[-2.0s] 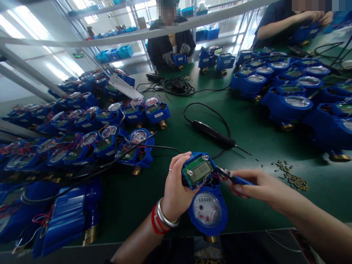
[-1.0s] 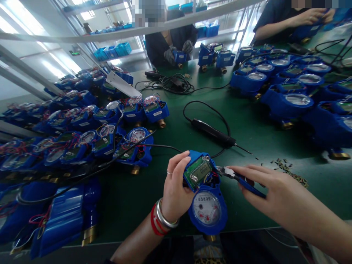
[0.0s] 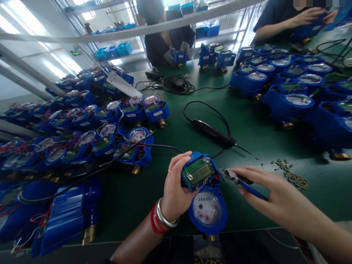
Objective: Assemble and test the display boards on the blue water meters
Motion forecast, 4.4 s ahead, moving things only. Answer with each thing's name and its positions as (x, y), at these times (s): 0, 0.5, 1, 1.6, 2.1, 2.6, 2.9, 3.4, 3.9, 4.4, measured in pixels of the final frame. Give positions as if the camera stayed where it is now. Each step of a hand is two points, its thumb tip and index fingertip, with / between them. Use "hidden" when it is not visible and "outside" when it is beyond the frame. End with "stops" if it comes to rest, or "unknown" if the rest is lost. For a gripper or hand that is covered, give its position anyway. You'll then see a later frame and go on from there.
blue-handled cutting pliers: (240, 182) (241, 184) (240, 184) (233, 184) (241, 180) (238, 179) (238, 180) (242, 169) (237, 179) (236, 180)
right hand: (238, 185)/(224, 171) (240, 187)/(228, 171) (242, 188)/(229, 171) (227, 190)/(217, 187) (237, 183)/(229, 170) (236, 183)/(224, 169) (237, 183)/(226, 168) (235, 177)/(230, 166) (236, 182)/(225, 167) (237, 185)/(227, 167)

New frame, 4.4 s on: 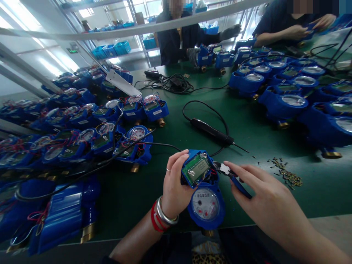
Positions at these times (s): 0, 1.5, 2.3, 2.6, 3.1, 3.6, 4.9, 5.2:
blue-handled cutting pliers: (233, 177) (235, 169) (234, 170) (239, 167) (244, 167) stops
left hand: (198, 175)/(190, 156) (201, 176)/(187, 156) (201, 178)/(188, 156) (204, 178)/(187, 155) (203, 182)/(189, 158) stops
right hand: (234, 181)/(225, 164) (233, 175)/(227, 165) (232, 175)/(226, 166) (237, 172)/(237, 158) (217, 182)/(217, 181) (223, 176)/(226, 180) (219, 171)/(217, 173) (215, 170)/(215, 172)

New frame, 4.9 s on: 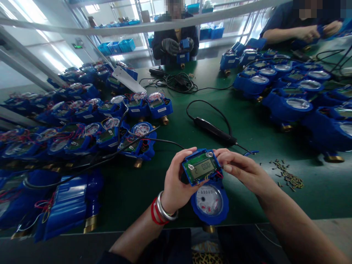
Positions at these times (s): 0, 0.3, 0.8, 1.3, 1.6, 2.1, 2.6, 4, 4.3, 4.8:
blue display module with green LCD board: (201, 167) (199, 167) (199, 165) (198, 166) (197, 168) (193, 165) stops
left hand: (210, 181)/(192, 154) (208, 180)/(190, 153) (208, 180)/(184, 143) (204, 180)/(187, 142) (197, 180)/(190, 146) (194, 177)/(185, 148) (195, 176)/(184, 149) (202, 176)/(188, 151) (204, 177)/(189, 151) (202, 182)/(187, 147)
right hand: (223, 168)/(221, 170) (219, 167)/(219, 169) (212, 167)/(204, 167) (209, 169)/(205, 172) (208, 169)/(206, 176) (214, 178)/(212, 174) (213, 177)/(213, 176) (212, 165)/(207, 165) (208, 165)/(200, 167) (205, 167)/(199, 170)

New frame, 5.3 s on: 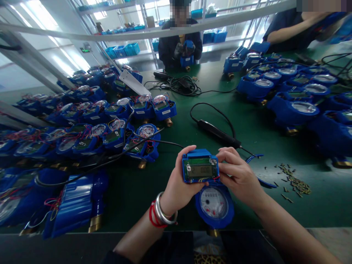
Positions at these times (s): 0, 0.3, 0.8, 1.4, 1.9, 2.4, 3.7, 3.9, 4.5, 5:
blue display module with green LCD board: (200, 168) (195, 163) (196, 162) (196, 163) (196, 163) (195, 161) (196, 162) stops
left hand: (209, 183)/(194, 148) (203, 175)/(187, 149) (203, 174)/(188, 149) (203, 173)/(189, 150) (203, 172)/(189, 151) (200, 170)/(186, 149) (204, 174)/(189, 151) (204, 174)/(189, 151) (205, 175)/(189, 152) (206, 178)/(191, 153)
right hand: (213, 169)/(207, 172) (216, 172)/(214, 169) (213, 172)/(213, 174) (218, 175)/(219, 176) (222, 173)/(221, 173) (220, 165)/(219, 168) (218, 164)/(218, 167) (217, 163)/(217, 165) (217, 166)/(214, 168) (216, 162)/(217, 168)

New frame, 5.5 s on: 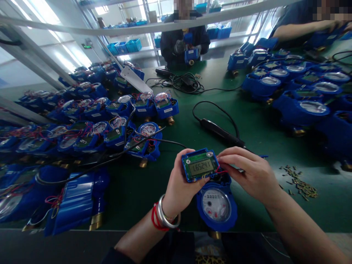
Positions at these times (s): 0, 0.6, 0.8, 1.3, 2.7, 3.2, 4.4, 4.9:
right hand: (221, 165)/(216, 165) (226, 168)/(216, 167) (226, 171)/(222, 172) (222, 164)/(217, 165) (231, 178)/(229, 179) (227, 172)/(228, 176) (224, 168)/(224, 174) (223, 169)/(219, 168)

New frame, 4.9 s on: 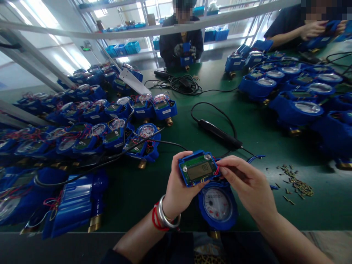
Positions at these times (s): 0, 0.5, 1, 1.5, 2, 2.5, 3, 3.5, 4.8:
left hand: (211, 182)/(191, 156) (211, 181)/(190, 156) (209, 182)/(190, 155) (209, 180)/(189, 155) (208, 180)/(190, 154) (208, 178)/(190, 153) (205, 178)/(187, 153) (208, 181)/(190, 152) (211, 180)/(189, 156)
right hand: (220, 169)/(215, 167) (222, 167)/(215, 167) (221, 168)/(213, 166) (220, 168)/(213, 168) (220, 169)/(212, 167) (220, 169)/(221, 177) (218, 170)/(216, 169) (219, 171)/(212, 171) (217, 170)/(215, 174)

